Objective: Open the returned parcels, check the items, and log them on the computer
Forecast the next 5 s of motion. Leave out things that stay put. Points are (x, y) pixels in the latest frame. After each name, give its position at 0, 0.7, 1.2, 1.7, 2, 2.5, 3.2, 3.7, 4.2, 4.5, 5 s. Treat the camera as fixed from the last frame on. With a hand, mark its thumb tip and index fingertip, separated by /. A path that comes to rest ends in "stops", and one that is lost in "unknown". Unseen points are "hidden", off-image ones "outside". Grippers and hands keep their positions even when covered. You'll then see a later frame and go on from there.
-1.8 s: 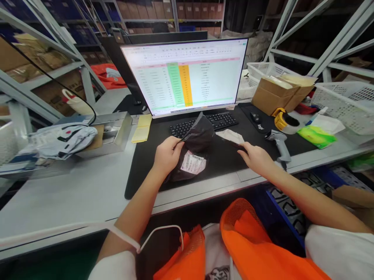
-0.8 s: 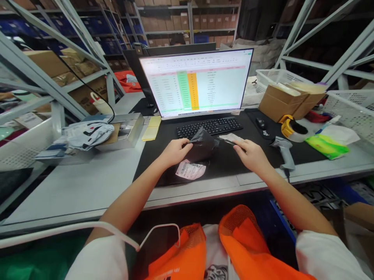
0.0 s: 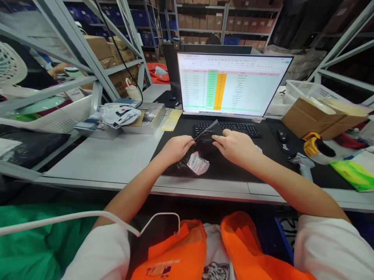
black plastic mailer bag with shipping label: (198, 153) (197, 162) (200, 163) (197, 167) (193, 172) (177, 158) (185, 173) (203, 169) (207, 171) (220, 163) (216, 173)
slim utility knife: (209, 140) hidden hidden (242, 162) (242, 162) (242, 162) (242, 162) (242, 162) (242, 162) hidden hidden
beige bra in clear printed bag: hidden hidden hidden hidden (202, 169) (190, 159) (169, 153) (173, 135) (151, 129) (132, 117) (200, 131)
left hand: (193, 143)/(189, 150) (203, 145)/(198, 153) (184, 142)/(177, 147) (200, 170)/(195, 167) (175, 170)/(165, 180) (196, 173)/(193, 162) (150, 136)/(159, 139) (133, 127)/(150, 120) (104, 123)/(121, 108) (99, 123)/(115, 106) (155, 120)/(167, 117)
right hand: (214, 143)/(213, 140) (226, 158)/(222, 150) (221, 170)/(220, 172) (214, 170)/(209, 172) (224, 176)/(224, 180) (204, 179)/(195, 174) (214, 152)/(211, 153) (230, 174)/(231, 161) (224, 183)/(213, 182) (224, 178)/(222, 159) (228, 142)/(224, 135)

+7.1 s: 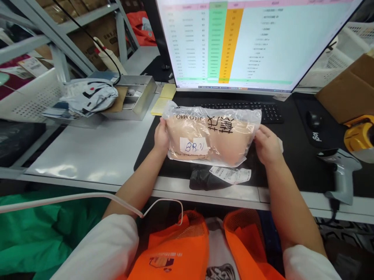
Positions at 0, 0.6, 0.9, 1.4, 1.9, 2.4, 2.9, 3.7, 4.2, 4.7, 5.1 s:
beige bra in clear printed bag: (210, 136) (223, 134) (220, 137) (220, 137) (197, 129) (190, 138) (202, 148) (197, 152) (243, 133) (230, 117) (215, 129)
right hand: (255, 131)/(246, 128) (243, 137)/(244, 137) (236, 142)/(239, 137) (239, 139)/(242, 134) (245, 138)/(239, 136) (226, 159)/(215, 157) (234, 145)/(229, 141) (239, 157)/(222, 146) (270, 127)/(268, 114) (296, 127)/(284, 113) (244, 142)/(246, 133)

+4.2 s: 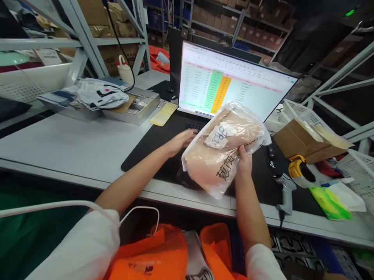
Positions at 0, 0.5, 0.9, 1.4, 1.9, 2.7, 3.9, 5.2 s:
beige bra in clear printed bag: (224, 148) (217, 135) (205, 142) (207, 145) (207, 145) (206, 145) (205, 145) (209, 149)
left hand: (194, 133)/(199, 133) (187, 138)/(184, 134) (177, 130)/(174, 130) (171, 124)/(174, 128) (170, 125)/(174, 128) (179, 131)/(176, 132) (178, 129)/(178, 130) (175, 134)/(172, 138)
right hand: (240, 145)/(240, 138) (254, 148)/(249, 140) (224, 154)/(226, 150) (227, 150)/(226, 147) (230, 148)/(229, 146) (225, 150)/(226, 149) (225, 149)/(225, 148) (240, 154)/(237, 153)

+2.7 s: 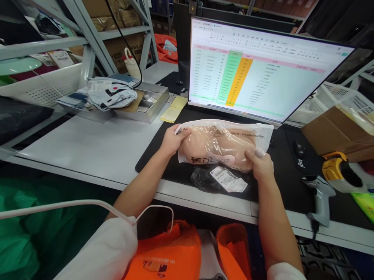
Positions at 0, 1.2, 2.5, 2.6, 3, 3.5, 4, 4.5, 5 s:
beige bra in clear printed bag: (222, 145) (221, 144) (227, 151) (228, 152) (225, 153) (225, 142) (227, 137) stops
left hand: (191, 130)/(187, 130) (190, 127)/(189, 127) (186, 135)/(184, 138) (187, 135)/(183, 138) (191, 131)/(180, 138) (196, 138)/(195, 135) (198, 135)/(194, 129) stops
right hand: (245, 150)/(245, 148) (245, 150)/(244, 146) (265, 157)/(262, 155) (263, 156)/(260, 154) (262, 155)/(259, 150) (256, 149)/(254, 151) (249, 150)/(250, 146) (250, 148)/(249, 147) (249, 148)/(247, 147)

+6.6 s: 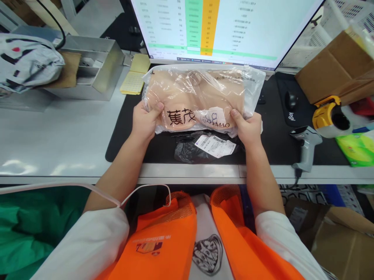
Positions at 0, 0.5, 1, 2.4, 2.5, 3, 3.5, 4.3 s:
black plastic mailer bag with shipping label: (204, 147) (204, 147) (204, 147) (204, 147) (204, 147) (204, 147) (204, 147) (207, 138)
beige bra in clear printed bag: (201, 99) (201, 99) (201, 99) (202, 99) (202, 100) (202, 98) (202, 98) (153, 81)
left hand: (166, 105)/(161, 98) (166, 104)/(162, 97) (165, 105)/(161, 98) (165, 105)/(163, 99) (165, 105)/(163, 100) (166, 106)/(163, 100) (165, 106)/(162, 100) (123, 89)/(121, 82)
right hand: (231, 109)/(230, 106) (230, 110)/(229, 109) (230, 110)/(229, 109) (229, 111)/(228, 108) (229, 111)/(228, 108) (228, 112)/(227, 107) (228, 111)/(227, 108) (220, 128)/(217, 130)

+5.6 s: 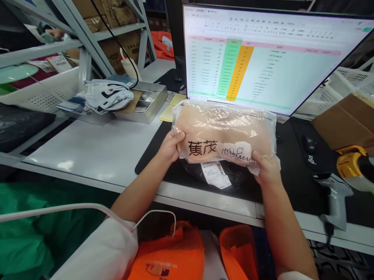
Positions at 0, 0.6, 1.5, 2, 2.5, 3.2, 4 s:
beige bra in clear printed bag: (224, 134) (232, 130) (224, 136) (220, 141) (233, 155) (216, 150) (208, 159)
left hand: (186, 134)/(188, 128) (185, 131)/(184, 139) (177, 123)/(183, 124) (180, 123)/(188, 128) (194, 147)/(192, 142) (178, 136)/(187, 143) (256, 156)/(256, 148)
right hand: (252, 151)/(253, 139) (251, 151)/(256, 142) (268, 148)/(256, 141) (268, 146)/(255, 142) (270, 150)/(263, 146) (253, 125)/(245, 112) (268, 155)/(266, 158)

